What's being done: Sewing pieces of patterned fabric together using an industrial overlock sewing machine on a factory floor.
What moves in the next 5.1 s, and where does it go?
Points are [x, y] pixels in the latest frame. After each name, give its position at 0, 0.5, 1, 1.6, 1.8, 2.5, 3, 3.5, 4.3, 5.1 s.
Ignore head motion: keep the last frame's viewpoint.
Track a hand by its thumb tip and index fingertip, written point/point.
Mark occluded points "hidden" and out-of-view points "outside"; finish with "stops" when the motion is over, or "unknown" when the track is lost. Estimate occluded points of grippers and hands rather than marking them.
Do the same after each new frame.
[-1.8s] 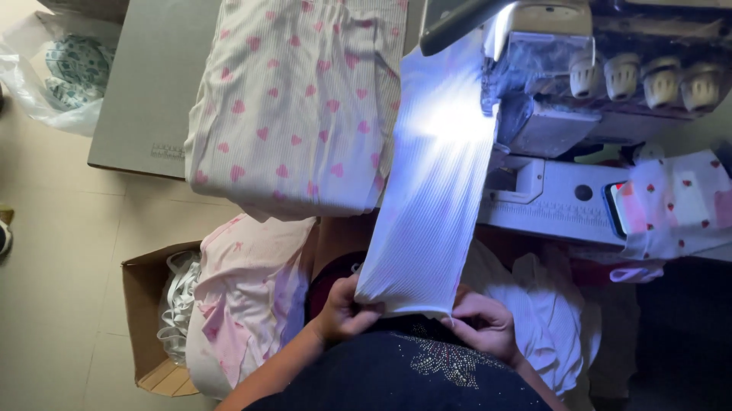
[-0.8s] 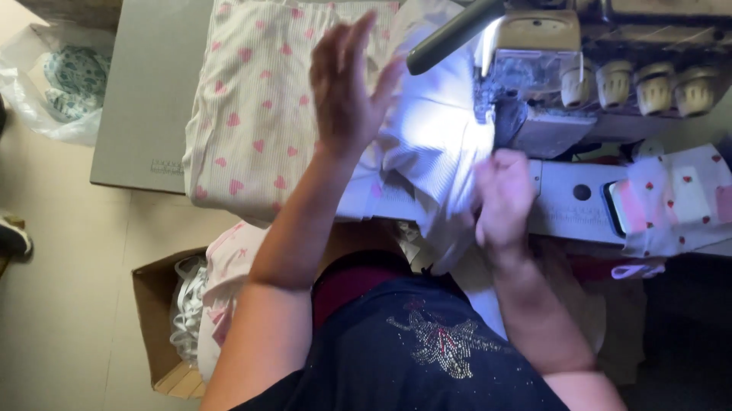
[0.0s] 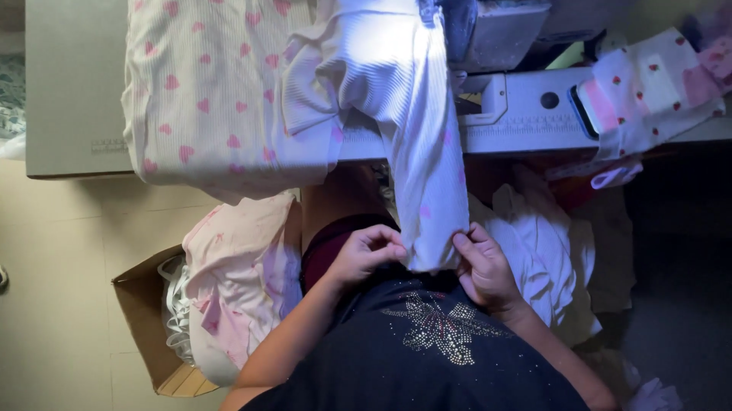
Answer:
white ribbed heart-print garment: [400, 108] [405, 135] [411, 140] [384, 142] [382, 115] outside outside [377, 90] [712, 210] hidden
white heart-print fabric panels: [212, 97] [212, 97] [212, 97] [212, 97] [212, 97] [212, 97] [212, 97] [212, 97] [212, 97] [232, 71]
left hand: [403, 252]/[400, 239] [409, 275]/[406, 273] [437, 294]/[442, 288] [371, 196]/[341, 155] [368, 154]/[328, 114] outside [263, 8]/outside [314, 105]/[296, 102] [491, 179]/[488, 178] outside
right hand: [453, 235]/[450, 233] [445, 268]/[447, 264] [447, 286]/[443, 268] [445, 325]/[448, 325] [441, 284]/[449, 281] [434, 108]/[429, 86] [416, 63]/[400, 60] [458, 115]/[501, 74] [477, 264]/[484, 201] [486, 204]/[492, 199]

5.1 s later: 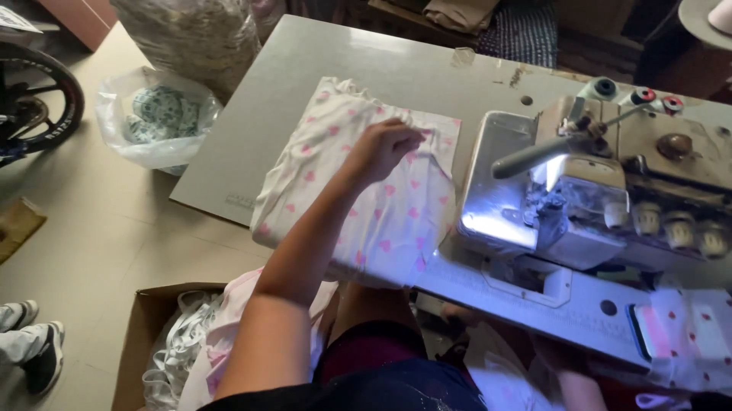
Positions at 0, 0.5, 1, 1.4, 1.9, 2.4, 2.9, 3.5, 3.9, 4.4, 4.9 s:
white heart-print fabric panels: [372, 200] [380, 198] [389, 194] [355, 181] [450, 294] [429, 265] [398, 359] [433, 301] [451, 288] [462, 293] [462, 267]
left hand: [422, 145]/[422, 143] [414, 125]/[415, 118] [408, 119]/[409, 111] [329, 43]/[345, 16] [522, 238]/[524, 229] [394, 236]/[402, 212] outside/[290, 407] [546, 287]/[529, 281] [536, 226]/[526, 218] [534, 199]/[531, 204] [515, 225]/[502, 216]

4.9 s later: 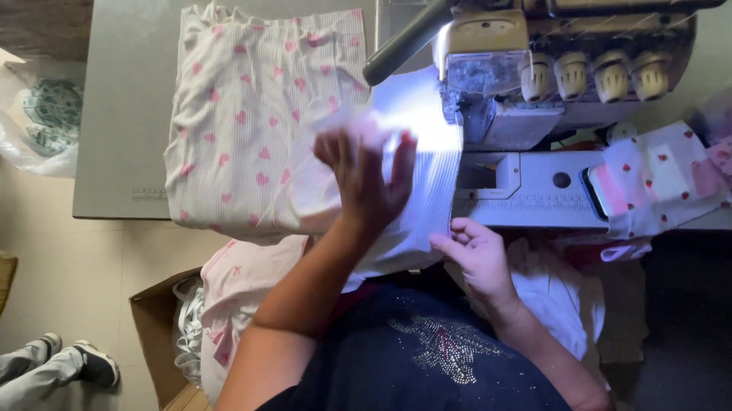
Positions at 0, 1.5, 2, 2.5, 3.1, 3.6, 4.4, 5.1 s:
white heart-print fabric panels: [412, 183] [329, 167] [346, 227] [442, 289] [354, 235] [336, 225] [382, 203] [372, 190]
left hand: [409, 138]/[389, 132] [398, 185]/[396, 163] [405, 255]/[409, 248] [343, 337]/[434, 325] [226, 184]/[184, 126] [420, 201]/[415, 197] [429, 117]/[429, 111] [418, 287]/[411, 274]
right hand: [434, 236]/[435, 226] [439, 157]/[411, 163] [424, 381]/[439, 294] [453, 317]/[472, 310] [516, 240]/[514, 227] [406, 217]/[429, 194] [456, 208]/[454, 216] [438, 268]/[428, 271]

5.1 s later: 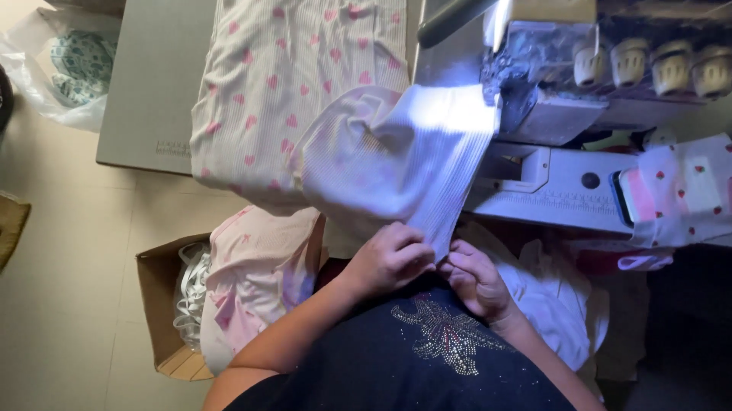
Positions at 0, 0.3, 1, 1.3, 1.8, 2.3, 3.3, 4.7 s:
white heart-print fabric panels: [400, 166] [401, 183] [378, 113] [398, 139] [457, 234] [424, 400] [449, 304] [404, 243]
left hand: [437, 266]/[431, 252] [426, 280]/[436, 276] [449, 154]/[462, 140] [457, 86]/[461, 69] [482, 250]/[480, 181] outside/[205, 358] [337, 301]/[303, 290] [448, 203]/[438, 188]
right hand: [455, 253]/[445, 254] [453, 298]/[457, 310] [477, 178]/[466, 181] [494, 110]/[482, 150] [518, 175]/[499, 180] outside/[624, 408] [644, 233]/[632, 204] [426, 251]/[422, 251]

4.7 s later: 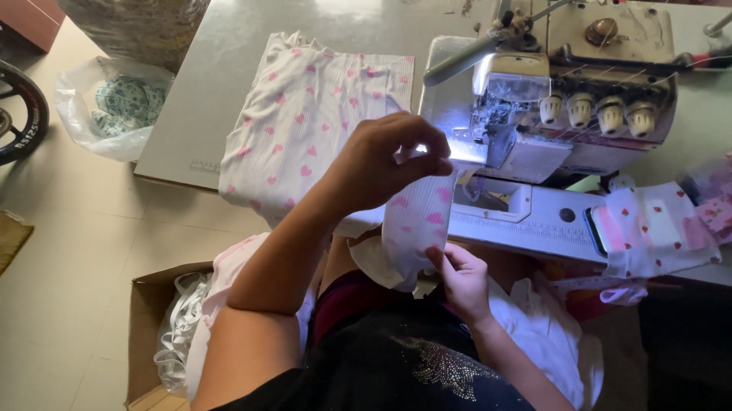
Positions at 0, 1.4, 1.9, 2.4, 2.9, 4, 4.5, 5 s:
white heart-print fabric panels: [414, 223] [443, 172] [441, 196] [433, 202] [432, 183] [439, 159] [432, 202] [443, 215]
left hand: [452, 168]/[446, 156] [411, 266]/[394, 261] [409, 291]/[413, 273] [395, 299]/[391, 289] [404, 276]/[390, 244] [405, 177]/[389, 188] [373, 248]/[392, 253] [438, 347]/[447, 350]
right hand: [430, 246]/[426, 247] [426, 259]/[436, 254] [432, 301]/[437, 297] [434, 317]/[432, 317] [444, 282]/[447, 281] [443, 242]/[455, 259] [437, 335]/[437, 325] [457, 345]/[456, 340]

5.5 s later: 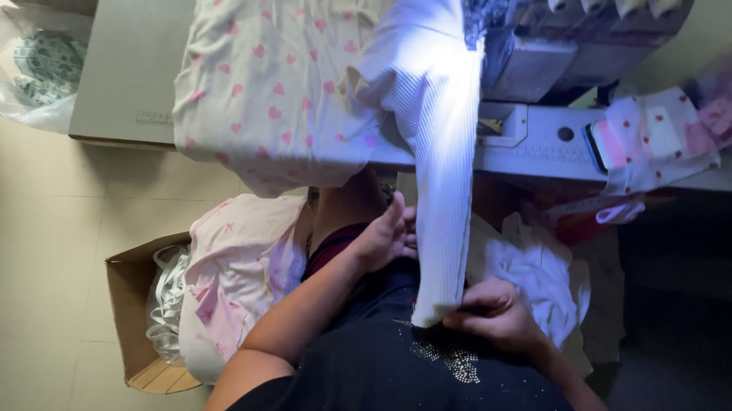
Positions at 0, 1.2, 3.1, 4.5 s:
white heart-print fabric panels: [435, 137] [438, 23] hidden hidden
white heart-print fabric panels: [263, 91] [263, 91] [315, 89] [264, 67]
left hand: [400, 200]/[435, 216] outside outside outside
right hand: [446, 316]/[444, 304] [463, 147]/[467, 121] [577, 248]/[603, 197] [297, 65]/[295, 55]

